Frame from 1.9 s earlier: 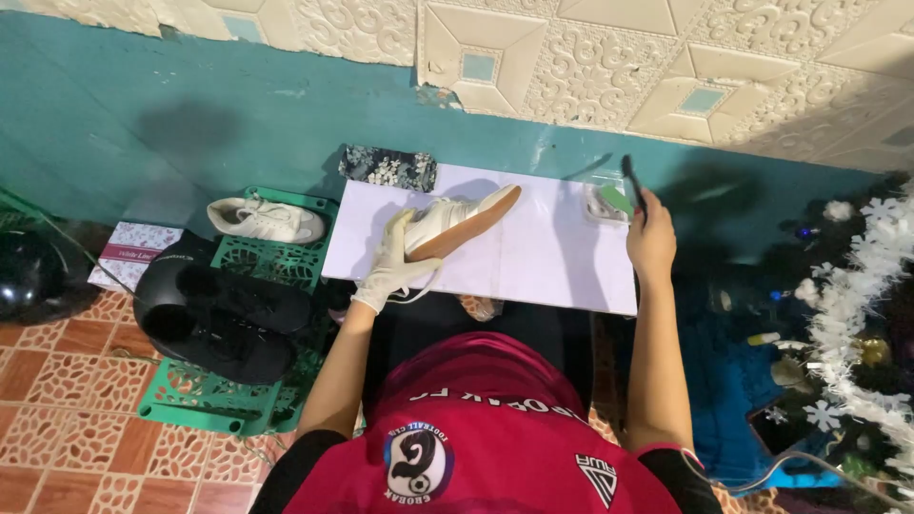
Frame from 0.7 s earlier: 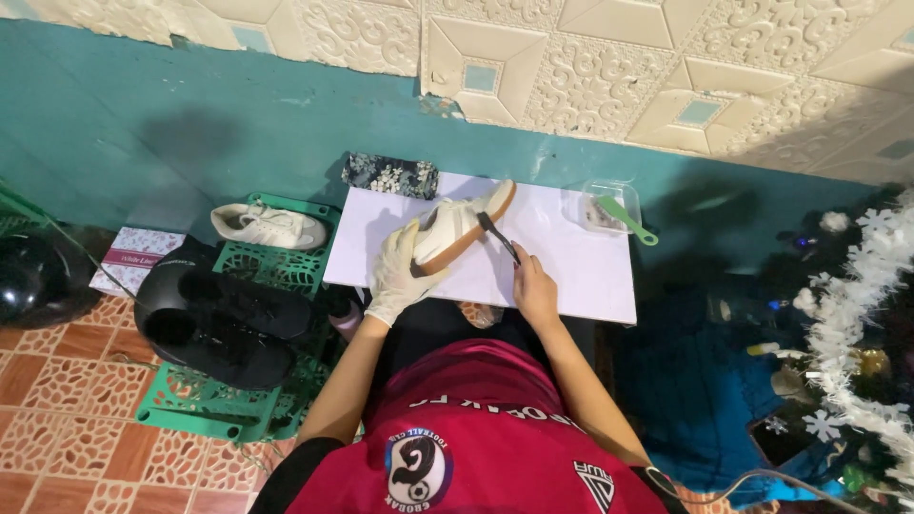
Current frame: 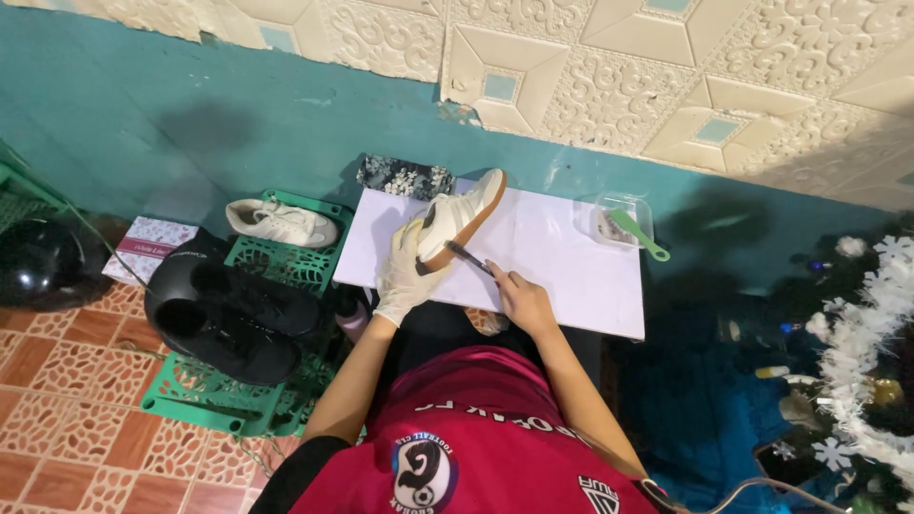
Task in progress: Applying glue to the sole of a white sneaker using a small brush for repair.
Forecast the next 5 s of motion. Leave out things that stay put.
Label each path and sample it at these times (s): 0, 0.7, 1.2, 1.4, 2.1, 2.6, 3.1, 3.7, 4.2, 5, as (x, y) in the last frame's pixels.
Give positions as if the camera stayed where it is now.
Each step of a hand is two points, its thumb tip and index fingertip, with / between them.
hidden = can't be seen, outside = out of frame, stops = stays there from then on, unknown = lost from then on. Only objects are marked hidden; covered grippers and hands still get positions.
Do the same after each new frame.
white sneaker with tan sole: (458, 220) (464, 238) (464, 237) (464, 237) (464, 235) (463, 234) (464, 235) (467, 238) (478, 238) (481, 239)
left hand: (450, 269)/(422, 221) (432, 249)/(417, 230) (430, 246)/(419, 228) (430, 247)/(421, 228) (427, 243)/(419, 230) (432, 235)/(424, 224) (432, 242)/(421, 229) (437, 250)/(427, 227) (438, 253)/(434, 222) (438, 257)/(441, 226)
right hand: (502, 285)/(489, 265) (506, 275)/(510, 273) (505, 280)/(505, 274) stops

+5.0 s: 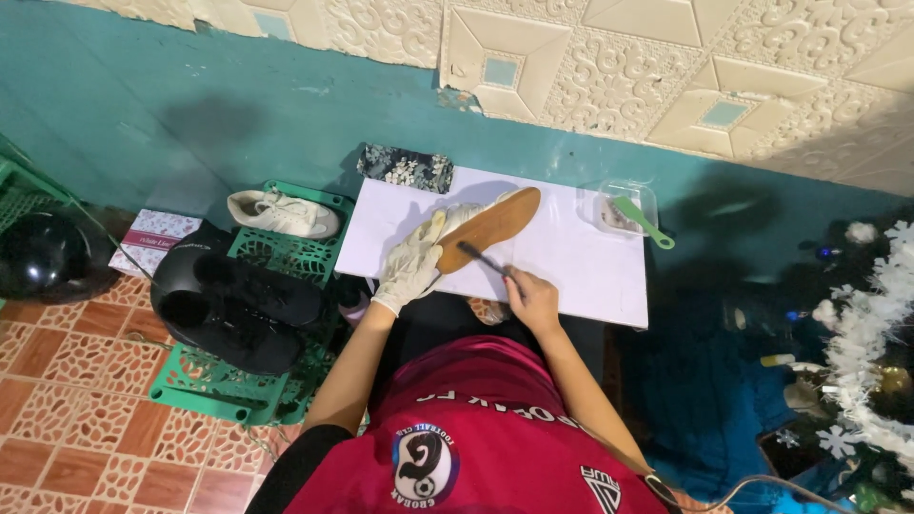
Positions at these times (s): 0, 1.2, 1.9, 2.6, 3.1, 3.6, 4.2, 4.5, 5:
small black brush: (483, 258) (472, 271) (470, 278) (523, 236) (618, 219) (620, 214) (462, 235) (458, 239) (462, 253)
left hand: (440, 247)/(442, 215) (462, 283)/(446, 220) (464, 286)/(450, 221) (463, 266)/(439, 215) (451, 251)/(435, 215) (459, 267)/(433, 211) (461, 259)/(432, 212) stops
right hand: (505, 277)/(504, 269) (499, 284)/(497, 274) (495, 287)/(492, 279) (535, 259)/(534, 245) (624, 236)/(621, 221) (627, 232)/(625, 216) (491, 261)/(474, 239) (489, 264)/(470, 246) (493, 273)/(476, 258)

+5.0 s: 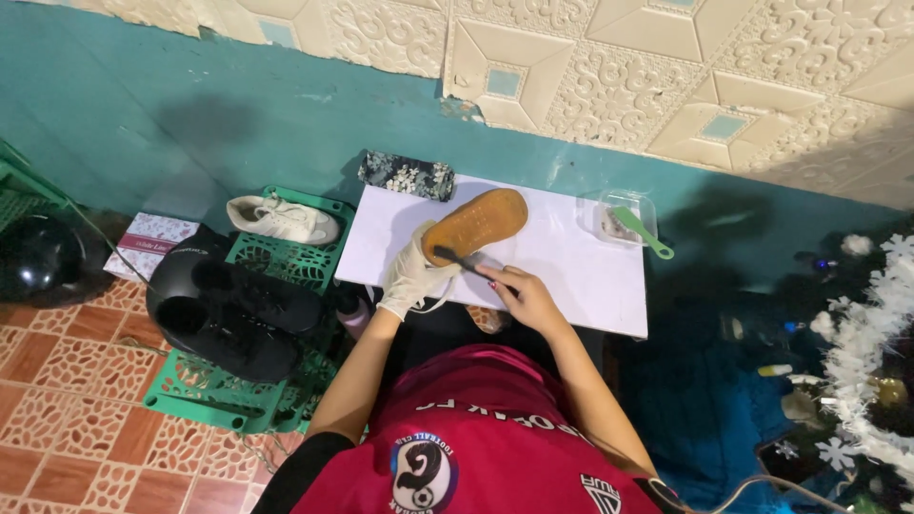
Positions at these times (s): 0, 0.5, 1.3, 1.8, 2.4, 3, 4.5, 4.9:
small black brush: (463, 263) (475, 254) (471, 262) (488, 256) (494, 254) (486, 264) (496, 258) (482, 272)
left hand: (461, 268)/(433, 219) (426, 227)/(429, 229) (437, 232)/(435, 221) (472, 265)/(448, 226) (451, 217)/(437, 220) (446, 236)/(437, 252) (467, 278)/(453, 229) (468, 279)/(455, 230)
right hand: (493, 283)/(476, 268) (499, 275)/(490, 265) (492, 279)/(487, 291) (505, 273)/(509, 280) (511, 276)/(511, 276) (501, 281)/(502, 281) (511, 275)/(509, 271) (499, 286)/(498, 280)

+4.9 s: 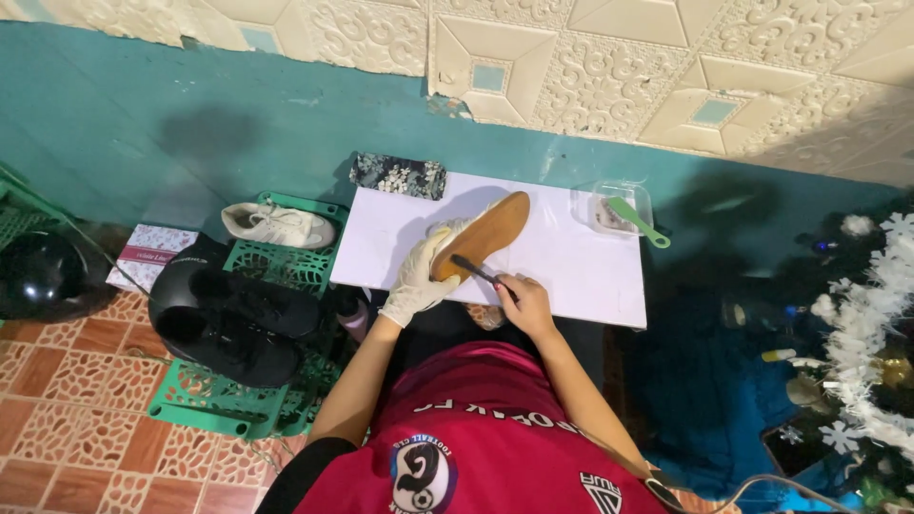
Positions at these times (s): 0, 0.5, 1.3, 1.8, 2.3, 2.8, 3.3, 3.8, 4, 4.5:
small black brush: (477, 271) (477, 273) (488, 259) (488, 258) (502, 250) (492, 246) stops
left hand: (463, 278)/(448, 230) (463, 279)/(450, 229) (456, 272)/(449, 230) (446, 270)/(444, 229) (435, 259)/(432, 223) (438, 257)/(426, 218) (440, 257)/(427, 218) (443, 258)/(429, 219) (445, 263)/(434, 225) (446, 265)/(437, 227)
right hand: (495, 284)/(493, 278) (495, 286)/(493, 280) (503, 276)/(501, 272) (504, 274)/(505, 281) (515, 270)/(512, 257) (512, 271)/(506, 254) stops

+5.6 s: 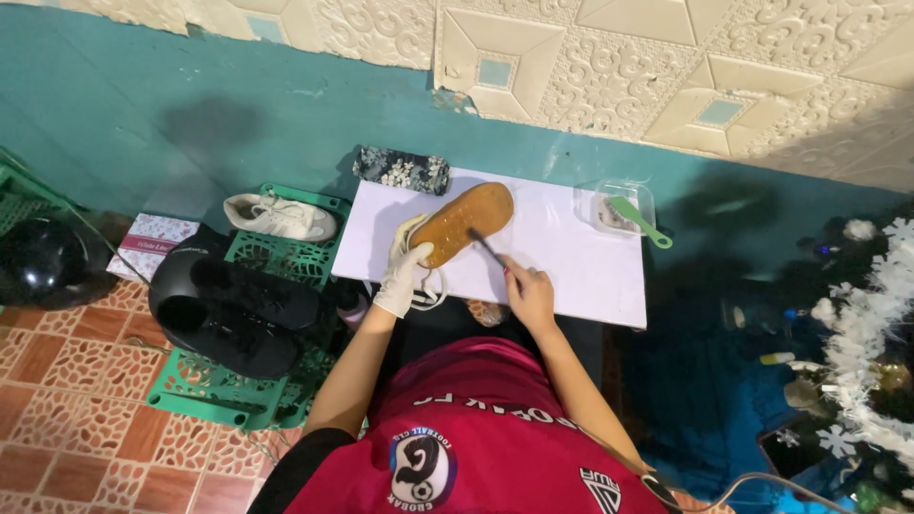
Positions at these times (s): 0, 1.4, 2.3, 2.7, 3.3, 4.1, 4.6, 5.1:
white sneaker with tan sole: (460, 224) (471, 241) stops
small black brush: (490, 250) (505, 246) (615, 221) (616, 219) (615, 218) (617, 219) (519, 233) (514, 234)
right hand: (510, 272)/(501, 255) (519, 266)/(513, 268) (619, 235)/(614, 218) (621, 234)/(615, 218) (619, 232)/(612, 215) (621, 233)/(615, 217) (528, 259)/(524, 231) (523, 261)/(521, 235)

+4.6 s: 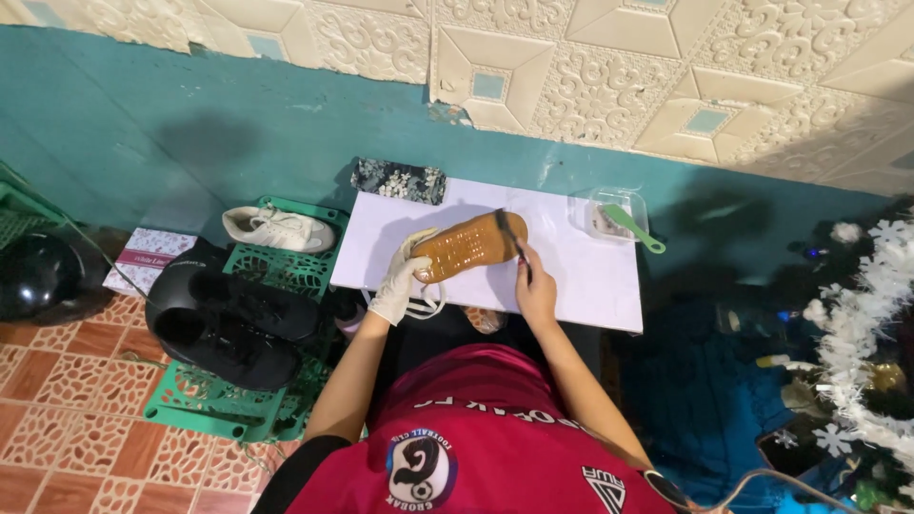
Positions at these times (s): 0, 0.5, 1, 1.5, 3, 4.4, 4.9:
small black brush: (513, 238) (508, 240) (504, 244) (506, 251) (527, 243) (538, 228) (523, 241)
right hand: (523, 264)/(517, 237) (518, 266)/(515, 241) (522, 276)/(514, 251) (523, 281)/(516, 259) (540, 259)/(544, 269) (549, 236)/(558, 250) (537, 245)/(546, 258)

